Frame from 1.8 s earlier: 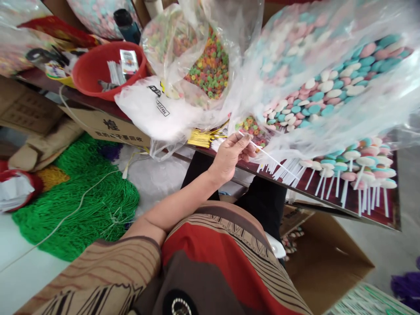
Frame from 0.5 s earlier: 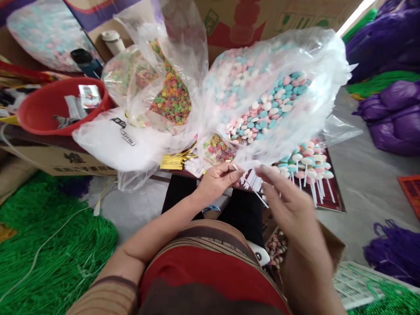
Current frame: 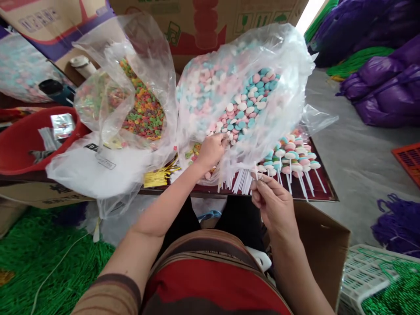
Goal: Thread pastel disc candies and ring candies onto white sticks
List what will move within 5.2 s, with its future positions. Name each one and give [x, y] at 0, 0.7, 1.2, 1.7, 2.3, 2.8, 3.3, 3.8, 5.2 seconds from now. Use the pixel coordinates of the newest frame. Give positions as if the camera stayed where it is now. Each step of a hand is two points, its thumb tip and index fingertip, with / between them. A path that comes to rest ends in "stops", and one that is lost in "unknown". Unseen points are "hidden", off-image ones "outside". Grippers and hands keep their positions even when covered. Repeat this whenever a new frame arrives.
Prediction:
white lollipop stick: [257, 175] [254, 158] [250, 163] [243, 170] [239, 185] [230, 188] [230, 187] [234, 191] [232, 186]
white disc candy: hidden [226, 147] [222, 169] [227, 170] [218, 170] [222, 171] [225, 174] [234, 186] [232, 184]
left hand: [229, 142]/[230, 142] [229, 145]/[227, 147] [226, 169]/[226, 166] [228, 175]/[234, 169] [221, 168]/[221, 164] [227, 170]/[224, 166] [225, 175]/[227, 169] [228, 188]/[240, 182] [203, 154]/[200, 154]
right hand: [254, 180]/[251, 179] [244, 166]/[241, 157] [232, 166]/[232, 168] [227, 170]/[234, 171] [232, 180]/[225, 174] [227, 190]/[220, 185] [226, 189]/[220, 191] [230, 192]/[230, 200] [228, 190]/[224, 194]

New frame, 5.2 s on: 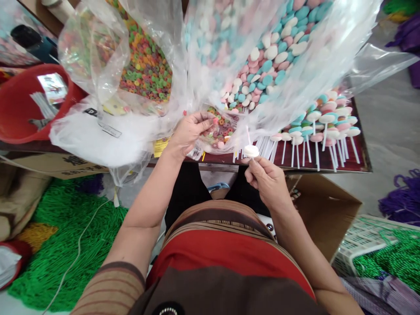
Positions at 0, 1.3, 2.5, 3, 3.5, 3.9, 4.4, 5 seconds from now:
white lollipop stick: [251, 154] [237, 153] [239, 151] [242, 152] [242, 152] [241, 157] [241, 155] [246, 157]
white disc candy: [251, 151] [238, 153] [239, 150] [242, 150] [242, 150] [241, 157] [241, 153] [245, 153]
red ring candy: [215, 122] [229, 130] [229, 136] [237, 136] [237, 138] [238, 147] [236, 149] [240, 150]
left hand: [217, 118]/[213, 119] [232, 124]/[227, 128] [230, 128]/[226, 133] [238, 134]/[234, 134] [238, 140]/[232, 140] [240, 147]/[233, 148] [224, 151]/[233, 152] [237, 149]/[232, 157]
right hand: [248, 158]/[241, 164] [240, 160]/[233, 169] [239, 157]/[234, 165] [242, 158]/[238, 163] [240, 157]/[236, 162] [239, 164]/[237, 170] [239, 157]/[240, 171] [243, 157]/[241, 166]

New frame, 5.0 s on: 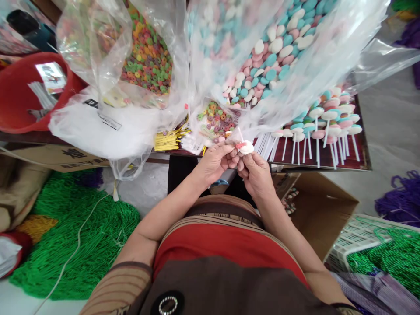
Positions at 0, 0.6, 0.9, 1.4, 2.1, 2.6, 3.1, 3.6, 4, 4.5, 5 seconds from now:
white lollipop stick: [247, 151] [246, 160] [252, 156] [253, 162] [245, 175] [260, 170] [243, 156] [248, 157] [240, 155] [273, 142] [267, 143]
white disc candy: [246, 148] [247, 154] [253, 156] [255, 161] [246, 165] [258, 160] [241, 151] [246, 152] [237, 146] [274, 136] [268, 139]
red ring candy: [241, 144] [244, 151] [250, 152] [251, 157] [246, 161] [253, 155] [239, 145] [242, 147] [233, 141] [276, 129] [267, 134]
left hand: [238, 143]/[233, 151] [237, 154]/[241, 154] [236, 156]/[242, 156] [240, 159]/[241, 157] [211, 123]/[209, 128] [220, 132]/[220, 134] [230, 129]/[221, 133] [240, 135]/[230, 135] [230, 131]/[227, 131] [221, 130]/[223, 132] [218, 137]/[217, 141]
right hand: [244, 151]/[241, 161] [240, 152]/[241, 151] [240, 153]/[246, 151] [240, 157]/[248, 156] [243, 167]/[240, 157] [253, 160]/[247, 149] [234, 151]/[231, 139] [236, 151]/[233, 141] [238, 162]/[234, 155] [263, 151]/[259, 157] [261, 155]/[255, 159]

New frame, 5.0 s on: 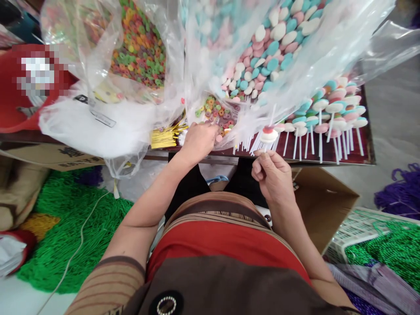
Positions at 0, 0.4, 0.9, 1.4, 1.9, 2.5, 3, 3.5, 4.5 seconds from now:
white lollipop stick: [268, 138] [259, 141] [230, 108] [250, 127] [260, 124] [259, 122] [265, 103] [254, 110] [245, 149]
white disc candy: [268, 135] [259, 139] [228, 103] [249, 122] [261, 119] [259, 120] [265, 98] [255, 107] [245, 146]
red ring candy: [268, 129] [259, 133] [224, 97] [247, 116] [261, 112] [258, 114] [263, 90] [253, 100] [240, 140]
pink disc candy: hidden hidden hidden hidden hidden hidden [243, 118] [240, 131] [228, 125]
left hand: [216, 133]/[216, 137] [218, 138]/[220, 138] [217, 135]/[217, 137] [215, 122]/[215, 122] [228, 99]/[232, 97] [235, 99]/[235, 100] [242, 118]/[242, 121] [240, 123]/[238, 128] [232, 119]/[230, 119]
right hand: [261, 151]/[255, 155] [255, 154]/[249, 157] [227, 120]/[229, 125] [246, 137]/[242, 141] [253, 131]/[248, 139] [254, 134]/[247, 140] [258, 116]/[253, 133] [243, 127]/[245, 134] [252, 161]/[245, 159]

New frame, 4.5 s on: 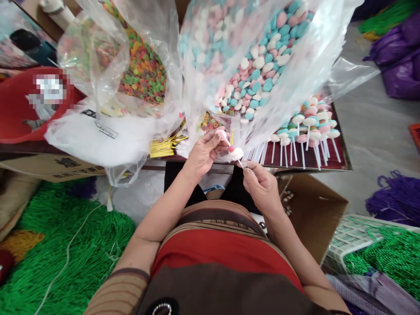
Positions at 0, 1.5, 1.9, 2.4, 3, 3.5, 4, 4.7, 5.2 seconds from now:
white lollipop stick: [237, 157] [259, 145] [258, 146] [254, 147] [250, 150] [238, 153] [239, 155] [239, 152] [261, 148]
white disc candy: [236, 154] [259, 146] [258, 147] [254, 149] [250, 151] [238, 155] [239, 155] [240, 154] [261, 151]
red ring candy: [232, 149] [259, 139] [258, 141] [253, 142] [249, 145] [235, 148] [236, 149] [238, 149] [261, 146]
pink disc candy: [221, 136] [259, 133] [259, 133] [255, 134] [248, 137] [233, 142] [234, 143] [238, 145] [261, 140]
purple ring candy: hidden hidden hidden hidden [219, 122] [223, 126] [228, 132] [236, 138] [259, 135]
left hand: [224, 131]/[223, 131] [219, 125]/[223, 123] [220, 128]/[221, 132] [214, 126]/[219, 127] [220, 125]/[221, 125] [226, 125]/[221, 126] [232, 133]/[225, 131] [240, 133]/[238, 138] [231, 102]/[233, 105]
right hand: [243, 168]/[237, 167] [255, 151]/[250, 159] [256, 153]/[250, 160] [253, 153]/[248, 161] [251, 157]/[243, 162] [240, 162]/[233, 165] [240, 162]/[234, 168] [241, 155]/[235, 163] [260, 153]/[253, 160]

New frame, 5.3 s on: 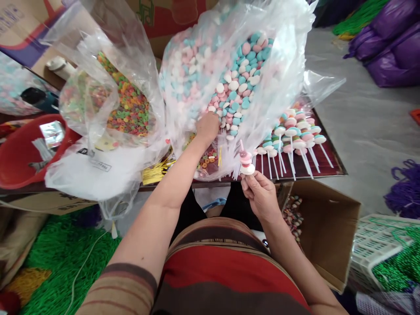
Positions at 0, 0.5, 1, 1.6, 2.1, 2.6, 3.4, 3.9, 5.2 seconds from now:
white lollipop stick: [247, 166] [242, 167] [247, 165] [238, 156] [235, 158] [228, 179] [232, 177] [226, 175] [323, 138]
white disc candy: [247, 169] [243, 169] [247, 167] [239, 151] [236, 152] [229, 180] [233, 178] [226, 175] [319, 134]
red ring candy: [246, 164] [241, 164] [246, 161] [238, 145] [234, 146] [225, 175] [228, 173] [223, 170] hidden
pink disc candy: [246, 158] [241, 158] [246, 156] [239, 139] [235, 140] [222, 169] [225, 168] [221, 164] [316, 124]
purple ring candy: [243, 153] [238, 153] [243, 151] [238, 132] [233, 133] [219, 164] [221, 164] [217, 159] hidden
blue disc candy: hidden hidden [213, 124] [215, 152] [220, 159] [213, 151] [217, 156] hidden [312, 116]
left hand: [217, 122]/[218, 123] [207, 121]/[209, 119] [211, 126]/[215, 125] [220, 151]/[220, 152] [226, 161]/[224, 158] [213, 147]/[216, 148] [218, 158]/[220, 151] unknown
right hand: [245, 172]/[242, 178] [242, 172]/[238, 178] [245, 169]/[243, 175] [221, 158]/[225, 161] [220, 159]/[224, 159] [224, 187]/[219, 192] [228, 184]/[224, 191] [222, 180]/[221, 183] [323, 139]/[322, 141]

